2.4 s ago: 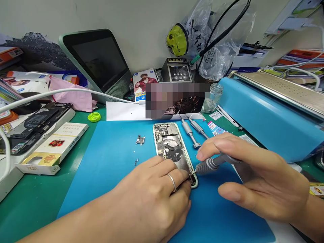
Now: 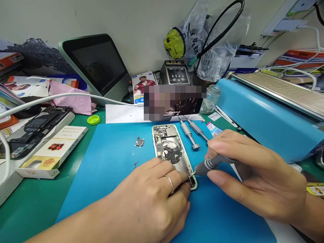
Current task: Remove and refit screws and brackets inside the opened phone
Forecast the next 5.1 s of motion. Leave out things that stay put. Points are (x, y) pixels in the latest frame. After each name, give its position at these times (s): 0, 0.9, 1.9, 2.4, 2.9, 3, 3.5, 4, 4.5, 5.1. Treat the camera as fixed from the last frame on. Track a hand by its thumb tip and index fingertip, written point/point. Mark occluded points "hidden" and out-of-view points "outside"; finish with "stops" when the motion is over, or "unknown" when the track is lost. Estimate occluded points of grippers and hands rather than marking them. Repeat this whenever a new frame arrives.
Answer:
left hand: (194, 198)/(187, 197) (193, 198)/(189, 194) (192, 197)/(186, 196) (191, 198)/(181, 204) (191, 199)/(190, 200) (190, 199)/(188, 200) (188, 202)/(179, 211) (189, 192)/(185, 175) (185, 189)/(179, 182) (191, 200)/(186, 193)
right hand: (209, 165)/(208, 143) (210, 167)/(210, 140) (207, 170)/(201, 148) (213, 170)/(204, 150) (208, 171)/(204, 146) (208, 170)/(206, 147) (208, 169)/(210, 146) stops

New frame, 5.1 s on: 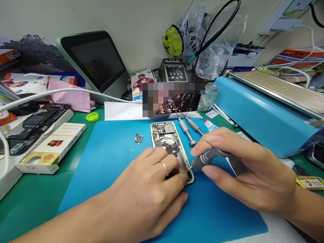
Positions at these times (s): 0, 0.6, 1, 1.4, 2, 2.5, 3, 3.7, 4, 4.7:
right hand: (206, 164)/(204, 138) (206, 164)/(202, 139) (206, 164)/(199, 139) (206, 163)/(199, 138) (207, 165)/(197, 140) (207, 163)/(202, 139) (206, 164)/(200, 140) (204, 165)/(200, 138) (206, 164)/(202, 136) (205, 162)/(199, 139)

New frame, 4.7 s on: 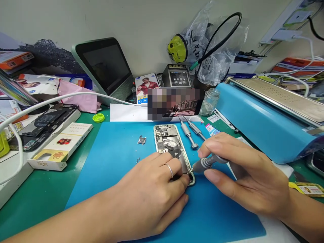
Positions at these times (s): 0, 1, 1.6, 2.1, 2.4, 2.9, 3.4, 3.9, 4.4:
grey precision screwdriver: (208, 161) (208, 160) (208, 162) (207, 161) (208, 160) (208, 160) (208, 163) (211, 178) (210, 178)
left hand: (189, 197)/(187, 188) (189, 196)/(187, 188) (189, 197)/(186, 189) (190, 196)/(186, 190) (191, 196)/(183, 190) (189, 196)/(184, 188) (190, 196)/(182, 188) (190, 196)/(182, 194) (191, 197)/(181, 194)
right hand: (206, 165)/(202, 143) (208, 164)/(204, 140) (204, 168)/(203, 142) (205, 167)/(206, 139) (205, 166)/(205, 140) (203, 166)/(201, 141) (208, 168)/(200, 149) (217, 178)/(206, 180) (215, 180)/(206, 177)

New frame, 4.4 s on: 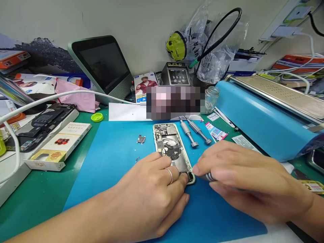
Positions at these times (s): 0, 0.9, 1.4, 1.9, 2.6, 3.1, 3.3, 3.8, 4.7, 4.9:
grey precision screwdriver: (211, 176) (208, 160) (209, 162) (209, 162) (211, 160) (212, 161) (213, 161) (217, 155) (213, 149) (215, 148)
left hand: (191, 196)/(181, 193) (190, 195)/(178, 194) (189, 196)/(181, 192) (191, 196)/(181, 192) (190, 197)/(182, 189) (190, 194)/(183, 188) (191, 194)/(184, 188) (191, 196)/(186, 187) (188, 194)/(185, 188) (188, 194)/(179, 197)
right hand: (216, 178)/(207, 176) (202, 166)/(197, 144) (202, 168)/(197, 145) (206, 168)/(200, 147) (210, 164)/(205, 145) (210, 166)/(207, 149) (210, 165)/(206, 144) (211, 158)/(220, 135) (204, 155)/(198, 133) (206, 154)/(204, 130)

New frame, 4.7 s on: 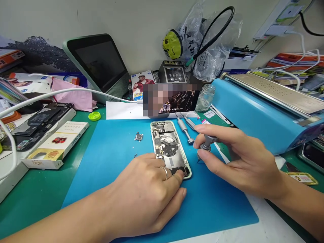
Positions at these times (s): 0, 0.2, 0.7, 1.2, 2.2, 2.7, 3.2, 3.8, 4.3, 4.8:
grey precision screwdriver: (207, 143) (209, 142) (237, 133) (206, 131) (195, 132) (198, 132) (202, 128) (212, 125) (208, 125) (207, 122)
left hand: (184, 187)/(182, 182) (184, 187)/(175, 191) (178, 167)/(181, 164) (181, 168)/(181, 167) (178, 165)/(174, 174) (178, 165)/(178, 167) (178, 167)/(179, 170) (131, 148)/(115, 164) (123, 133)/(110, 154) (120, 137)/(115, 166)
right hand: (200, 149)/(192, 127) (201, 149)/(197, 125) (223, 130)/(255, 81) (205, 129)/(220, 99) (193, 126)/(195, 105) (194, 126)/(200, 101) (198, 126)/(210, 98) (194, 124)/(216, 91) (192, 126)/(213, 91) (192, 129)/(193, 109)

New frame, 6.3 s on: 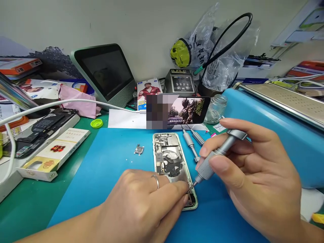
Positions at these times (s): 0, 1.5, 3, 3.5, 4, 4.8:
grey precision screwdriver: (217, 157) (218, 159) (218, 160) (217, 160) (216, 160) (229, 160)
left hand: (179, 195)/(188, 194) (183, 196)/(189, 194) (180, 195)/(184, 201) (181, 196)/(180, 206) (181, 195)/(181, 203) (185, 208)/(185, 206)
right hand: (210, 152)/(221, 125) (206, 158)/(229, 124) (203, 161)/(230, 127) (201, 159)/(224, 127) (200, 160)/(226, 125) (215, 154)/(242, 115)

